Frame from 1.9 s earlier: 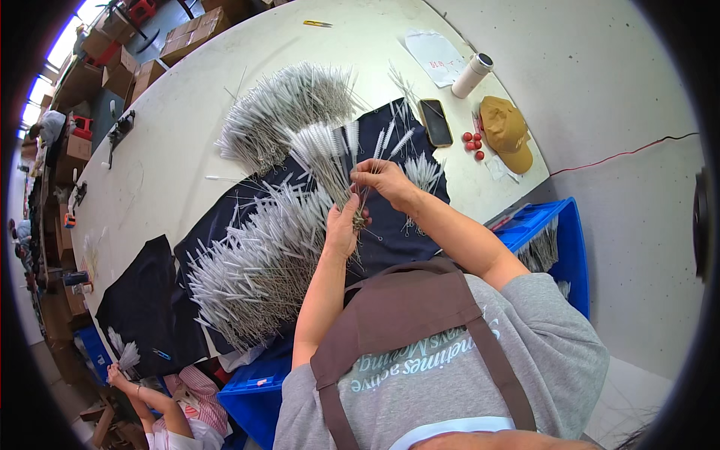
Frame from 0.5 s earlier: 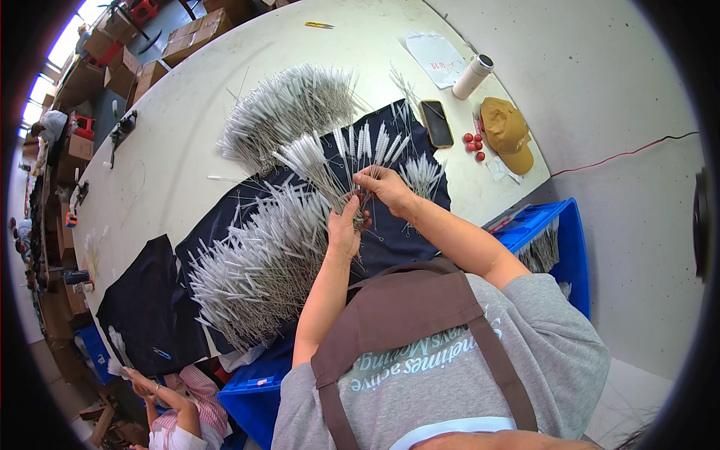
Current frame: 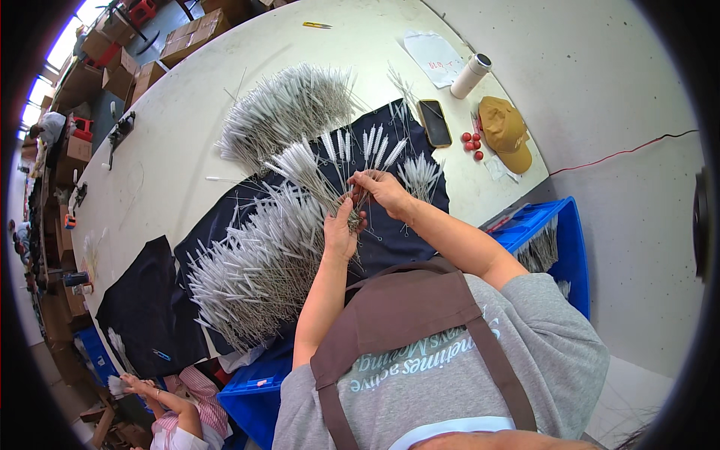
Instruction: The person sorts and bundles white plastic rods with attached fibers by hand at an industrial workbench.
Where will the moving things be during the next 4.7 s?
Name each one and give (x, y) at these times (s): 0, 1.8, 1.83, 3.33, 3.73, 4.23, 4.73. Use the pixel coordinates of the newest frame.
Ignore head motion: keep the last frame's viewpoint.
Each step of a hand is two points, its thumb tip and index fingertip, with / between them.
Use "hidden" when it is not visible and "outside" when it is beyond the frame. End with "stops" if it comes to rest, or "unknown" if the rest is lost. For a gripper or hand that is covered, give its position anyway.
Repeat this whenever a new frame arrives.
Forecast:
bunch of white wire-stem brushes: (334, 180) (328, 181) (330, 180) (306, 189) (336, 170) (333, 174) (329, 174)
left hand: (349, 199)/(352, 195) (356, 200)/(359, 196) (358, 200)/(361, 196) (343, 204)/(346, 201) (365, 204)/(369, 200) (356, 202)/(359, 195) (359, 203)/(354, 200)
right hand: (358, 174)/(353, 183) (401, 170)/(404, 164) (395, 169)/(396, 164) (377, 168)/(376, 172) (350, 186)/(348, 182) (355, 180)/(355, 179) (355, 183)/(358, 180)

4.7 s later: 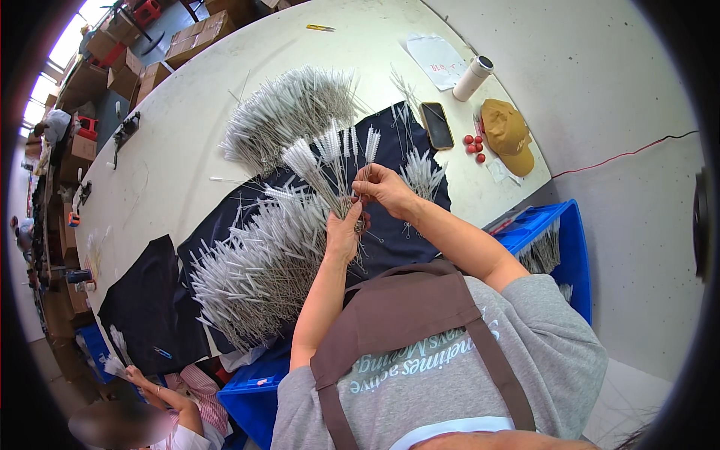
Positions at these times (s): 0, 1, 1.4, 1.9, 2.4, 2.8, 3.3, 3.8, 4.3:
left hand: (360, 204)/(356, 201) (361, 203)/(362, 201) (353, 206)/(354, 201) (366, 205)/(361, 201) (355, 201)/(354, 199) (359, 204)/(360, 202) (349, 200)/(350, 199) (353, 198)/(360, 199) (331, 201)/(348, 195)
right hand: (356, 184)/(359, 181) (353, 169)/(356, 171) (390, 128)/(390, 136) (351, 180)/(352, 176) (358, 177)/(353, 180) (350, 191)/(351, 191) (360, 179)/(360, 186) (354, 172)/(356, 176) (359, 188)/(360, 196)

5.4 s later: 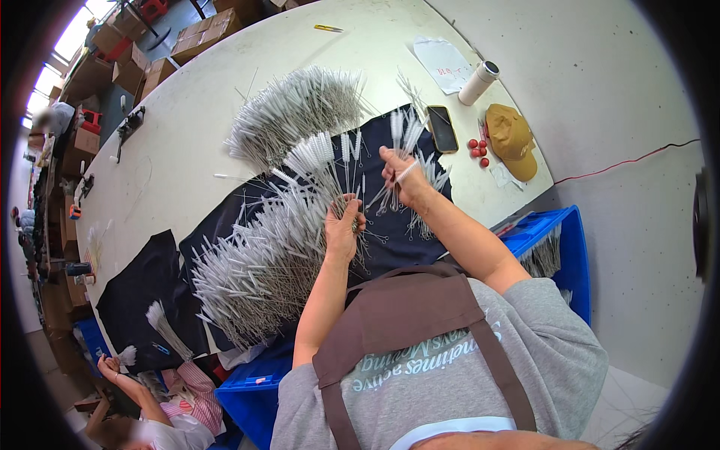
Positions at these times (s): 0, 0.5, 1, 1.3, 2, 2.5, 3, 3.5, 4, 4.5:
bunch of white wire-stem brushes: (324, 177) (323, 175) (309, 181) (317, 172) (333, 174) (341, 180) (336, 179) (322, 184) (325, 182) (314, 184)
left hand: (355, 202)/(352, 197) (356, 198)/(353, 193) (339, 200)/(339, 197) (336, 197)/(346, 191) (356, 198)/(354, 193) (359, 204)/(361, 201) (352, 199)/(359, 198) (346, 197)/(348, 195) (348, 196)/(353, 196) (337, 199)/(340, 199)
right hand: (389, 145)/(387, 155) (373, 169)/(369, 174) (379, 172)/(379, 177) (368, 169)/(366, 177) (352, 172)/(353, 171) (354, 181)/(354, 179) (351, 180)/(352, 179) (352, 174)/(352, 174) (349, 176)/(352, 177) (375, 162)/(381, 168)

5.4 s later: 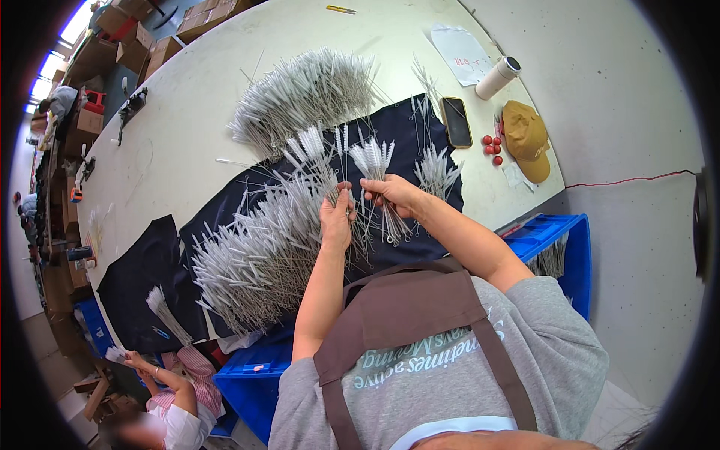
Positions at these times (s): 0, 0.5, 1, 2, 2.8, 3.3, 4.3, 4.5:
bunch of white wire-stem brushes: (323, 169) (342, 165) (346, 165) (352, 164) (360, 163) (378, 167) (387, 156) (395, 156)
left hand: (347, 190)/(347, 185) (358, 191)/(363, 189) (358, 191)/(363, 187) (362, 190)/(363, 185) (363, 188)/(367, 185) (360, 186)/(370, 183) (368, 189)/(373, 186) (370, 188)/(374, 184)
right hand: (364, 180)/(366, 188) (364, 168)/(367, 171) (359, 170)/(360, 170) (355, 172)/(356, 171) (358, 171)/(362, 171) (367, 167)/(368, 169) (372, 160)/(372, 160) (379, 154)/(380, 155)

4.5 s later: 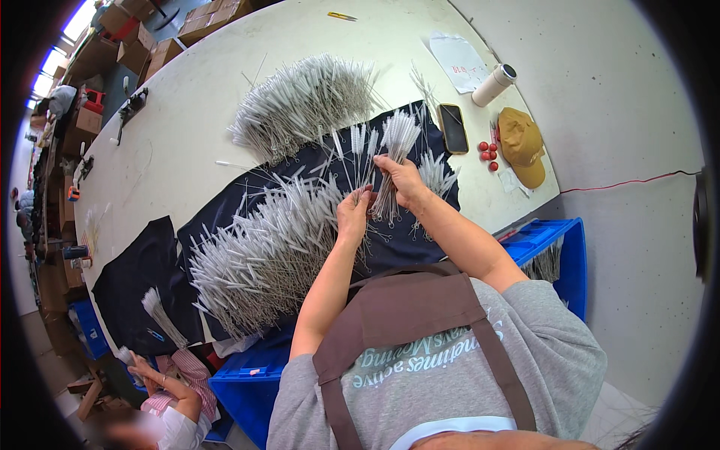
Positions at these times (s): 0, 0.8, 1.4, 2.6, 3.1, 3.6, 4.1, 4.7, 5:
bunch of white wire-stem brushes: (394, 160) (359, 163) (399, 187) (355, 185) (343, 181) (343, 170) (346, 168) (360, 164) (358, 164)
left hand: (368, 191)/(372, 187) (364, 196)/(367, 193) (312, 259)/(288, 253) (370, 216)/(374, 214) (363, 205)/(358, 193) (353, 194)/(352, 186) (356, 191)/(360, 186) (371, 189)/(372, 183) (370, 190)/(369, 183)
right hand: (378, 158)/(379, 158) (352, 175)/(353, 173) (388, 183)/(385, 189) (358, 195)/(355, 193) (354, 186)/(353, 179) (356, 174)/(352, 170) (360, 173)/(357, 168) (366, 170)/(371, 165) (363, 172)/(369, 167)

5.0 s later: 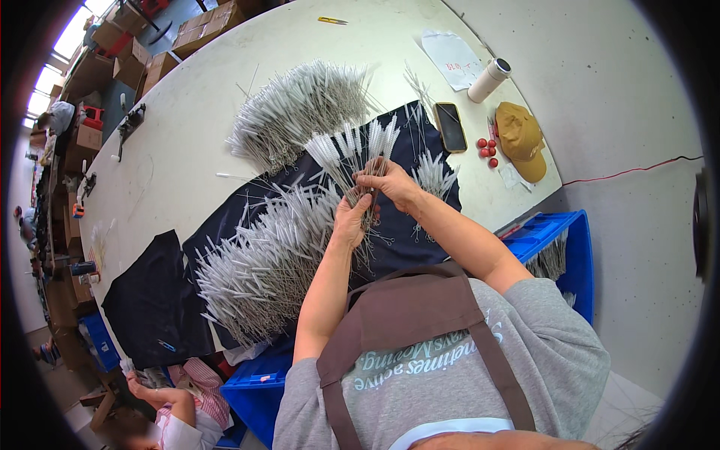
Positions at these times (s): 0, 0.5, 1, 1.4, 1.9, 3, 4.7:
bunch of white wire-stem brushes: (356, 170) (352, 170) (351, 169) (338, 170) (350, 169) (356, 173) (360, 219)
left hand: (369, 195)/(368, 188) (369, 198)/(363, 189) (369, 198)/(362, 189) (357, 192)/(353, 180) (364, 199)/(364, 189) (351, 199)/(356, 191) (371, 254)/(362, 234)
right hand: (361, 178)/(366, 172) (372, 167)/(379, 163) (357, 175)/(365, 173) (411, 131)/(410, 137) (359, 189)/(359, 174) (353, 188)/(356, 181) (352, 238)/(358, 232)

